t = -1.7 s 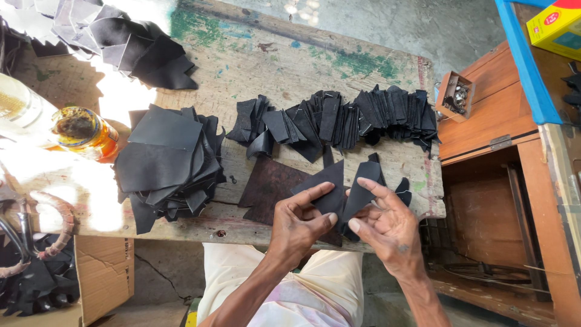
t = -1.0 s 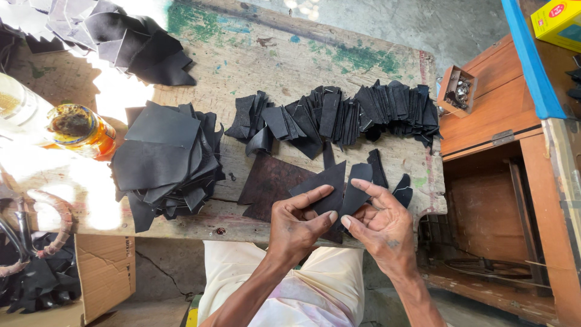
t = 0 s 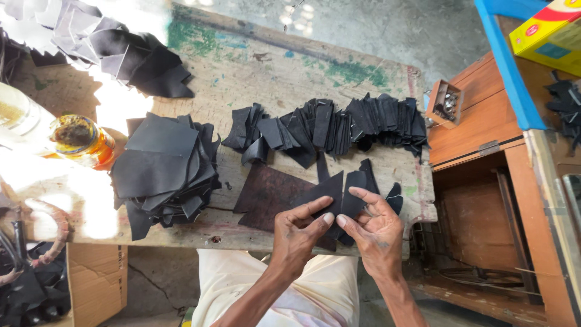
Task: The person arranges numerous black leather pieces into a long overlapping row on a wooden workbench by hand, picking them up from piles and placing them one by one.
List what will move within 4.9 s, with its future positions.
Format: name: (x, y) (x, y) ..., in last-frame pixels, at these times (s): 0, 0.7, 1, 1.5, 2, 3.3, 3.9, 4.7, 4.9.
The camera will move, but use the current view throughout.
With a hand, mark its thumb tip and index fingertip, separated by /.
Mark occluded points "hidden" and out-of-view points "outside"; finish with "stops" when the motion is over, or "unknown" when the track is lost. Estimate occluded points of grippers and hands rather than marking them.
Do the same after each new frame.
pointed black leather piece: (325, 196) (330, 214) (328, 214) (324, 214) (330, 221) (326, 237) (323, 245) stops
angular black leather piece: (354, 193) (355, 202) (354, 204) (351, 206) (357, 213) (348, 224) (346, 236) stops
left hand: (330, 214)/(329, 196) (335, 224)/(342, 203) (333, 223)/(339, 201) (334, 224)/(336, 202) (336, 224)/(343, 204) (330, 228)/(335, 209) (333, 222)/(331, 214) stops
right hand: (341, 219)/(352, 190) (352, 228)/(354, 200) (349, 228)/(353, 200) (342, 230)/(347, 203) (352, 226)/(354, 203) (347, 230)/(349, 207) (346, 227)/(348, 209) (345, 221)/(346, 205) (344, 222)/(346, 207)

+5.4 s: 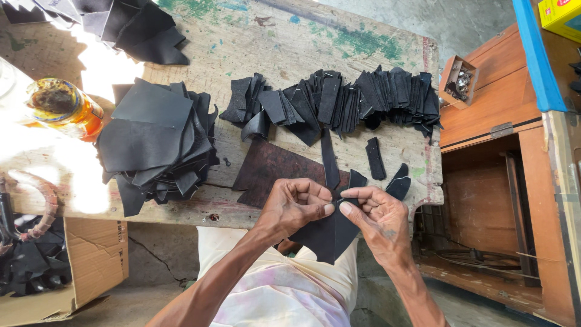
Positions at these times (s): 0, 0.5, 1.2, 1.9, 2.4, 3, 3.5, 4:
pointed black leather piece: (320, 235) (317, 237) (318, 233) (320, 229) (328, 224) (322, 213) (311, 196) outside
angular black leather piece: (344, 230) (342, 232) (342, 225) (340, 223) (347, 217) (341, 189) (327, 193) (283, 11)
left hand: (331, 209)/(327, 200) (330, 213)/(323, 205) (329, 210)/(328, 193) (328, 209)/(320, 206) (329, 205)/(318, 221) (324, 199)/(313, 216) (316, 197)/(305, 209) outside
right hand: (344, 208)/(344, 195) (340, 211)/(340, 199) (346, 209)/(347, 184) (342, 206)/(350, 184) (349, 192)/(342, 193) (334, 205)/(342, 210) (319, 211)/(317, 204) (355, 176)/(355, 158)

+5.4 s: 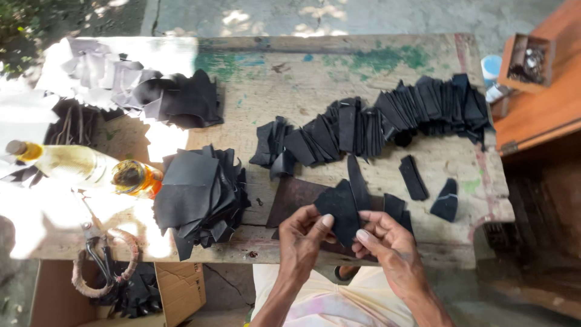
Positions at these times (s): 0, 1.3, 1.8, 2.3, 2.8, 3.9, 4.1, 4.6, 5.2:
white-edged black leather piece: (339, 209) (359, 218) (509, 210) (470, 231) (428, 222) (347, 213) (345, 204) stops
small black leather scrap: hidden (342, 220) (310, 226) (322, 203) (329, 204) (330, 218) stops
short black leather strip: (299, 147) (299, 147) (299, 147) (299, 147) (299, 147) (308, 142) (298, 143) (293, 139) (281, 228)
left hand: (329, 217)/(330, 211) (338, 232)/(328, 211) (305, 235)/(304, 221) (305, 223)/(315, 214) (321, 220)/(329, 213) (310, 145)/(307, 128) (304, 147)/(310, 128) (301, 145)/(292, 133) (289, 239)/(291, 226)
right hand: (361, 233)/(363, 214) (364, 233)/(362, 222) (492, 220)/(501, 201) (449, 236)/(448, 225) (411, 231)/(408, 220) (345, 228)/(356, 193) (346, 193)/(346, 168) (391, 192)/(389, 177) (428, 225)/(427, 213)

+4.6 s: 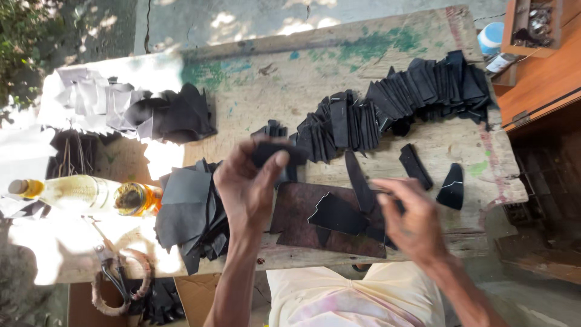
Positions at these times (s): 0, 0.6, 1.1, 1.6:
white-edged black leather piece: (339, 214) (339, 214) (333, 224) (384, 236)
short black leather strip: (278, 153) (280, 241) (286, 233) (295, 224)
left hand: (281, 163)/(271, 152) (285, 256)/(286, 242) (289, 204)/(282, 188) (304, 228)/(305, 209)
right hand: (383, 197)/(378, 182) (426, 225)/(424, 213) (343, 231)/(345, 210) (380, 237)/(375, 221)

